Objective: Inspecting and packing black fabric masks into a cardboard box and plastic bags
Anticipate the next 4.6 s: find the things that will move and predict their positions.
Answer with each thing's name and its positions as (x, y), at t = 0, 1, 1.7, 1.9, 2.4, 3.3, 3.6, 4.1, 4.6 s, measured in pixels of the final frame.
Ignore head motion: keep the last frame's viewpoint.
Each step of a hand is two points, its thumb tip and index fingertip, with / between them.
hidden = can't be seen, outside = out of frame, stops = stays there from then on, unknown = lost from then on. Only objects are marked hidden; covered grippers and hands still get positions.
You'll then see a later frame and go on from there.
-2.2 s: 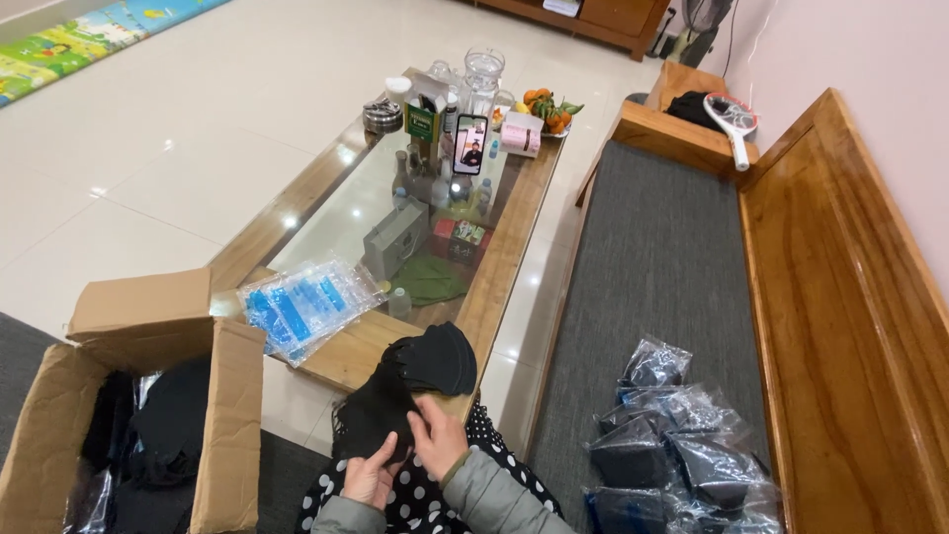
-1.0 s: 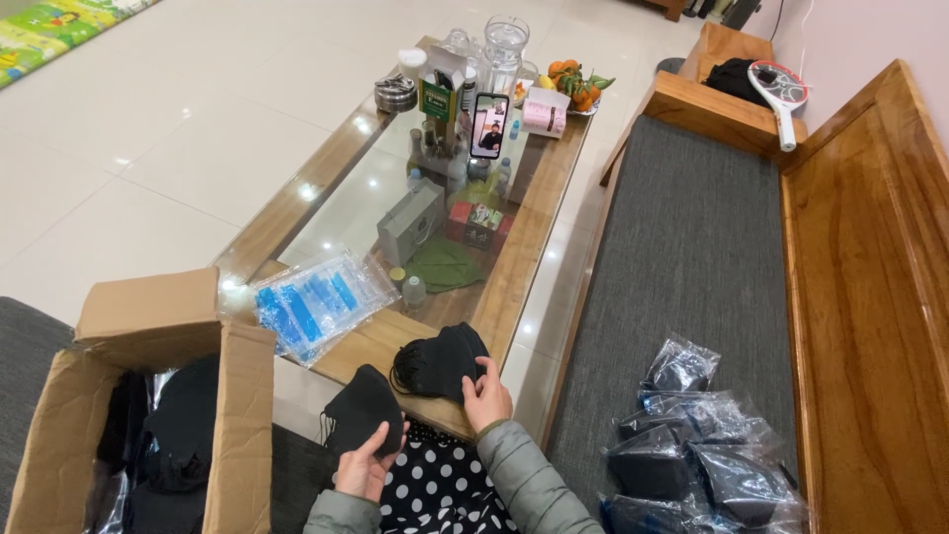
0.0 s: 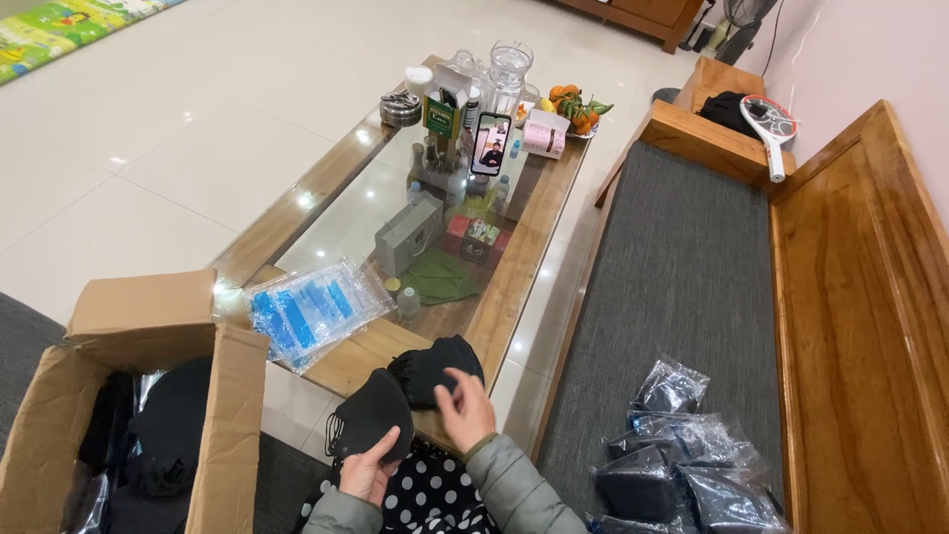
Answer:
left hand: (396, 431)/(397, 427) (402, 423)/(394, 411) (401, 434)/(394, 420) (383, 432)/(377, 435) (372, 428)/(366, 433) (387, 424)/(381, 422) (396, 425)/(389, 422) (412, 439)/(402, 424) (398, 433)/(391, 422)
right hand: (440, 388)/(444, 371) (413, 414)/(412, 398) (412, 423)/(406, 411) (426, 402)/(416, 398) (453, 390)/(464, 387) (449, 391)/(454, 373) (451, 379)/(453, 362) (422, 390)/(422, 388) (410, 422)/(413, 416)

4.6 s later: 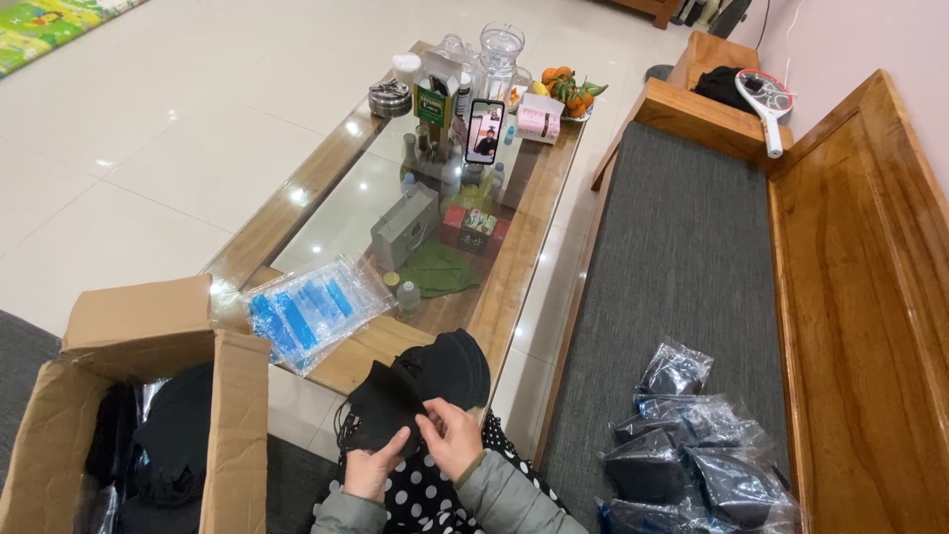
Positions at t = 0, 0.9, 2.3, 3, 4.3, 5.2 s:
small bunch of black fabric masks: (383, 408) (349, 414) (392, 407) (381, 412) (364, 410) (369, 414)
left hand: (407, 428)/(399, 417) (374, 430)/(366, 431) (413, 427)/(396, 402) (409, 424)/(400, 414) (380, 424)/(369, 417) (381, 428)/(352, 465)
right hand: (419, 417)/(421, 411) (465, 390)/(473, 372) (463, 376)/(458, 361) (416, 416)/(420, 415) (464, 390)/(463, 369) (456, 392)/(457, 369)

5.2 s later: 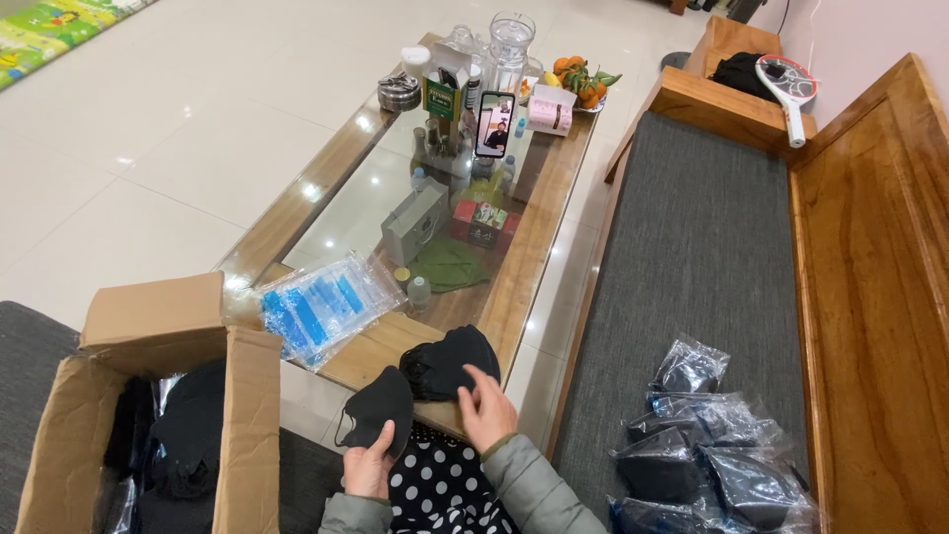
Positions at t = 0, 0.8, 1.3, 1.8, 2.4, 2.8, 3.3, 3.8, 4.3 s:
stack of black fabric masks: (449, 362) (445, 365) (446, 368) (442, 375) (442, 393) (445, 391) (448, 389) stops
left hand: (389, 425)/(360, 462) (386, 433)/(369, 415) (387, 429)/(374, 410) (425, 394)/(406, 342) (422, 409)/(440, 375) (423, 414)/(443, 363) (431, 415)/(445, 372) (429, 413)/(449, 368) (432, 413)/(450, 365)
right hand: (463, 389)/(465, 367) (474, 374)/(476, 370) (465, 376)/(501, 340) (454, 389)/(462, 369) (450, 405)/(450, 380) (460, 406)/(453, 379) stops

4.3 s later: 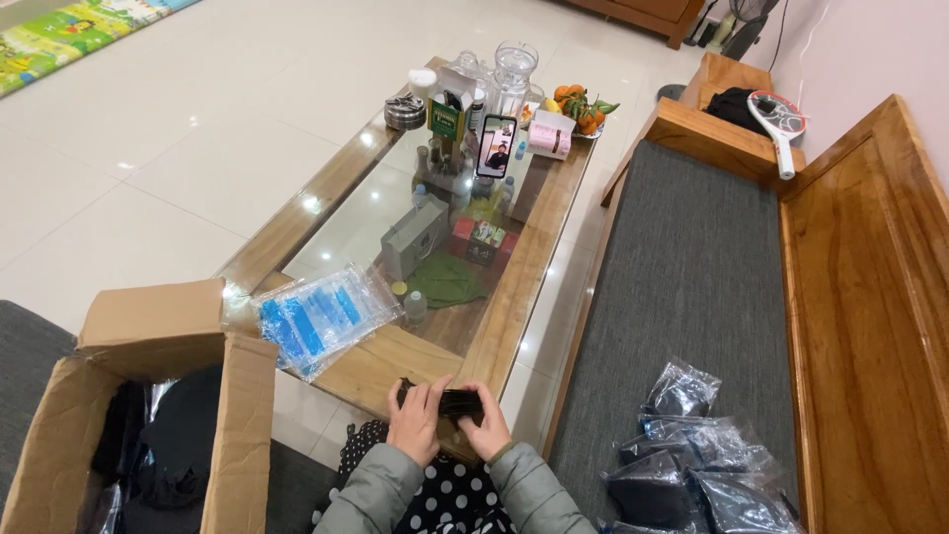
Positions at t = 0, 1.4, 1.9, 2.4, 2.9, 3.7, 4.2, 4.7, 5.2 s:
stack of black fabric masks: (452, 402) (438, 400) (435, 393) (462, 395) (459, 399) (480, 381) (469, 400) (466, 400) (449, 394)
clear plastic bag with blue print: hidden (327, 315) (327, 315) (327, 314) (328, 309) (417, 364) (423, 351) (448, 364) (441, 389)
left hand: (429, 425)/(449, 377) (406, 379)/(440, 374) (420, 383)/(444, 375) (353, 354)/(352, 317) (325, 324)/(326, 317) (450, 390)/(435, 380) (438, 395)/(436, 389) (445, 410)/(386, 384) (454, 410)/(452, 396)
right hand: (462, 415)/(458, 392) (447, 404)/(449, 382) (440, 399)/(446, 375) (470, 395)/(468, 385) (467, 398)/(466, 387) (478, 377)/(490, 369) (459, 397)/(470, 388) (470, 388)/(468, 384) (467, 380)/(457, 385)

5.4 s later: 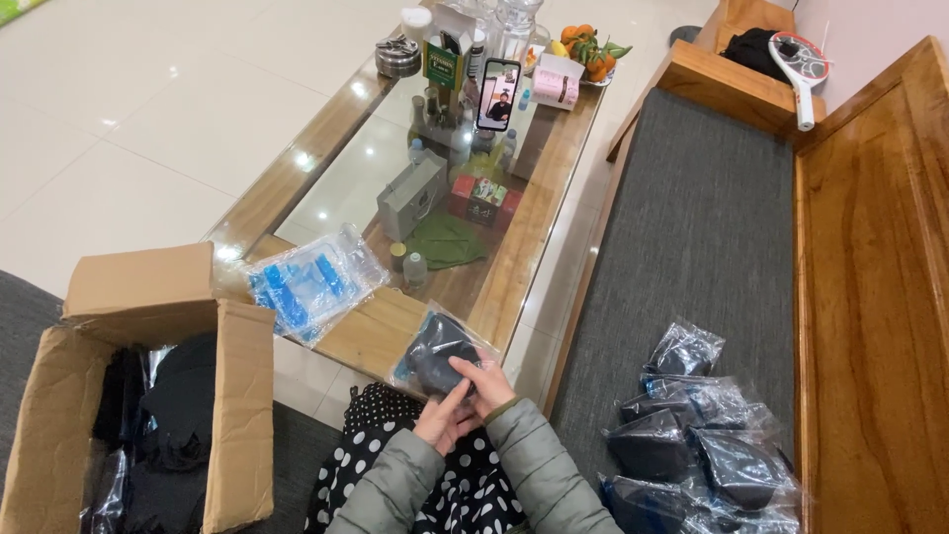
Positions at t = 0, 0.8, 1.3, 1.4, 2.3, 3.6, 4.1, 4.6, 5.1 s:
stack of black fabric masks: (442, 356) (436, 372) (470, 353) (476, 356) (704, 434) (648, 367) stops
clear plastic bag with blue print: (442, 355) (441, 368) (471, 346) (479, 349) (713, 437) (648, 367) stops
left hand: (467, 381)/(469, 367) (417, 375)/(431, 355) (391, 410)/(405, 392) (383, 413)/(396, 396) (385, 407)/(399, 393) (216, 433)/(222, 408) (164, 400)/(149, 391) (210, 391)/(159, 387) (210, 398)/(202, 357)
right hand: (450, 359)/(452, 345) (440, 386)/(451, 349) (473, 369)/(485, 346) (477, 372)/(491, 347) (702, 440)/(732, 464) (455, 393)/(452, 361) stops

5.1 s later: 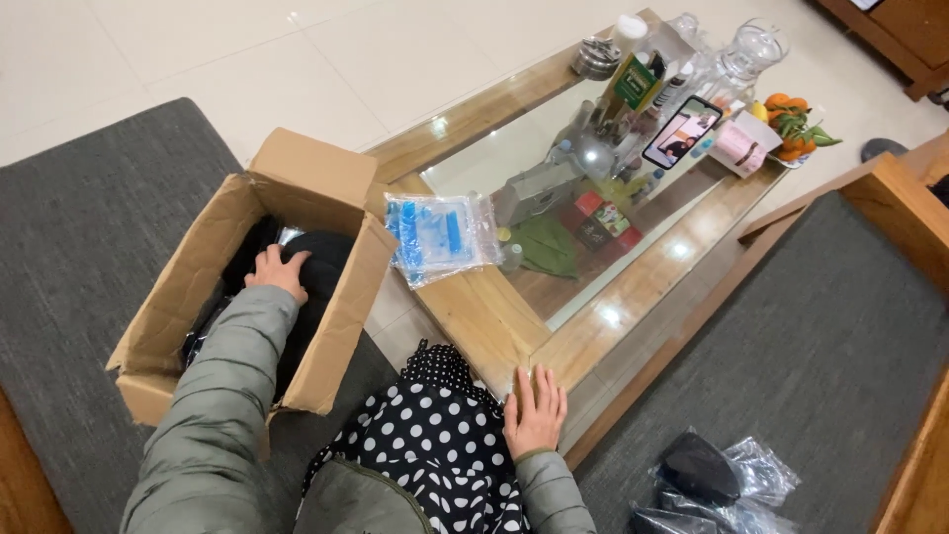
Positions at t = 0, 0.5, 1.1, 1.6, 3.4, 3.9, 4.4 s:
stack of black fabric masks: (316, 267) (319, 267) (314, 267) (307, 263) (528, 352) (528, 364) (526, 360)
left hand: (301, 292)/(309, 254) (303, 287)/(306, 259) (294, 296)/(297, 265) (283, 303)/(291, 270) (392, 368)/(392, 342) unknown
right hand: (510, 396)/(520, 367) (510, 400)/(521, 369) (508, 400)/(518, 370) (507, 397)/(518, 367) (516, 376)/(547, 364) (519, 394)/(538, 372) (521, 384)/(541, 361)

